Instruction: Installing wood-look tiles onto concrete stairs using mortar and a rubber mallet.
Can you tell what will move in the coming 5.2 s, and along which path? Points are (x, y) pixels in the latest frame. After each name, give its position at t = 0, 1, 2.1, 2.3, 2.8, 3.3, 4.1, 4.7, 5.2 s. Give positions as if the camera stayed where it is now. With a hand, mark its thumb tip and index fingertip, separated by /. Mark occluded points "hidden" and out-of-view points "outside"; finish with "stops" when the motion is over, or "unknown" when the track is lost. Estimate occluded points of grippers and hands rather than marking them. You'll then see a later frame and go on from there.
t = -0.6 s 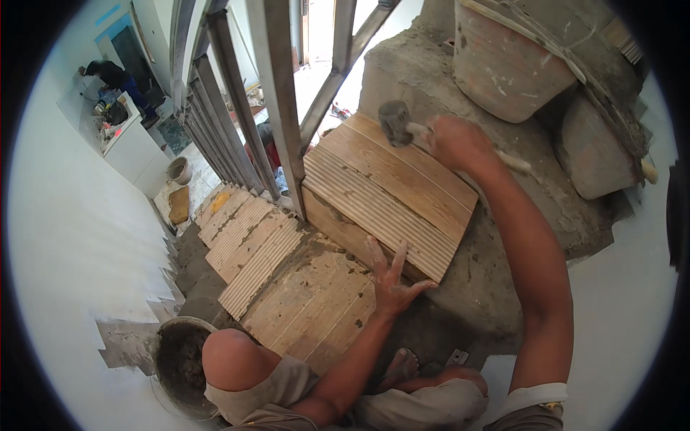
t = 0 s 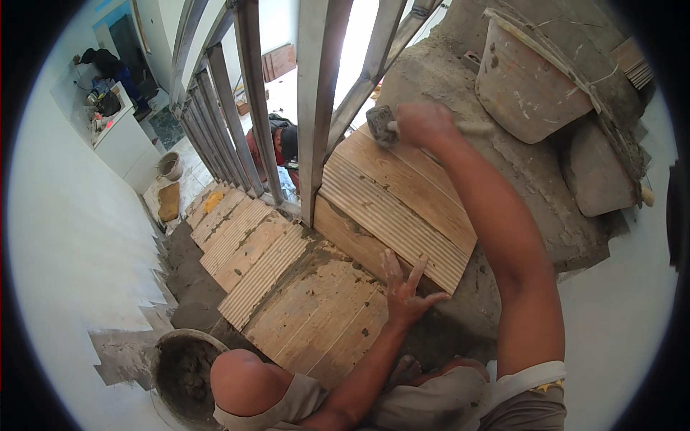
rubber mallet with wooden handle: (392, 126) (335, 98) (496, 276) (487, 269) (488, 246) (463, 227) (459, 220) (464, 221) (446, 204)
left hand: (448, 295)/(425, 256) (446, 295)/(423, 258) (437, 298)/(410, 254) (436, 298)/(408, 254) (437, 298)/(408, 254) (442, 296)/(414, 255) (444, 295)/(419, 256) unknown
right hand: (394, 127)/(405, 125) (347, 109)/(350, 102) (495, 293)/(490, 284) (484, 289)/(482, 277) (486, 273)/(497, 255) (468, 253)/(474, 236) (466, 245)/(471, 228) (469, 246)/(475, 225) (454, 229)/(458, 209)

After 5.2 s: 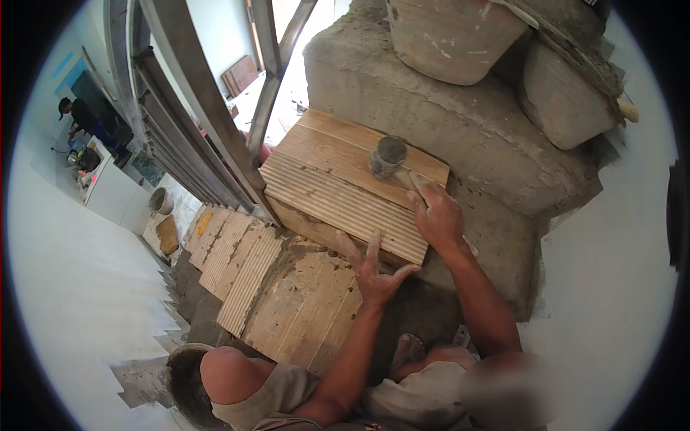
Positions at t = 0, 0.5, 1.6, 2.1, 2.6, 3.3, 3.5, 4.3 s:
rubber mallet with wooden handle: (400, 172) (394, 174) (416, 300) (429, 294) (501, 230) (505, 224) (501, 228) (494, 232)
right hand: (414, 196)/(415, 175) (411, 197)/(412, 179) (425, 311)/(430, 294) (430, 304)/(439, 289) (494, 246)/(509, 235) (497, 245)/(511, 235) (496, 248)/(506, 239) (495, 245)/(503, 240)

